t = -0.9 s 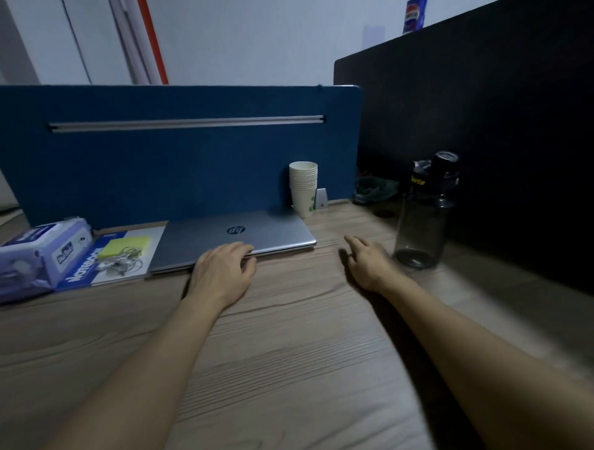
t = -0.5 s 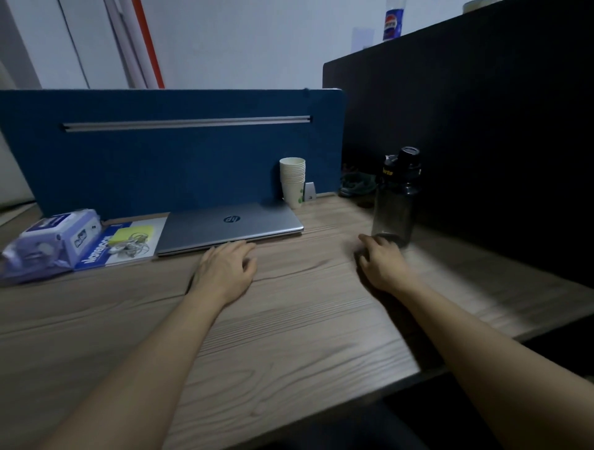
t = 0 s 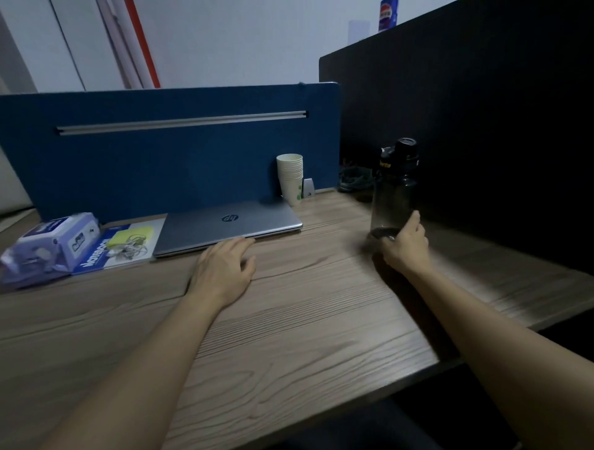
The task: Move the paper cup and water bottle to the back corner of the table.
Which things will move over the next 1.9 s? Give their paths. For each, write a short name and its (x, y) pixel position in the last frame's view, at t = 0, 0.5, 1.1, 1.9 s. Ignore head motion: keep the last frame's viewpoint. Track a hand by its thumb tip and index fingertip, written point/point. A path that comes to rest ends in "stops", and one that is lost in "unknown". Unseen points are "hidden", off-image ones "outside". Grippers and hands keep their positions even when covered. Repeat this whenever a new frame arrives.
dark translucent water bottle with black lid: (394, 193) (351, 188) (323, 172) (318, 169)
left hand: (252, 256)/(252, 238) (249, 236)/(248, 224) (251, 220)/(248, 224) (247, 225)/(248, 230)
right hand: (381, 238)/(415, 213) (345, 216)/(368, 201) (321, 198)/(340, 192) (312, 219)/(319, 209)

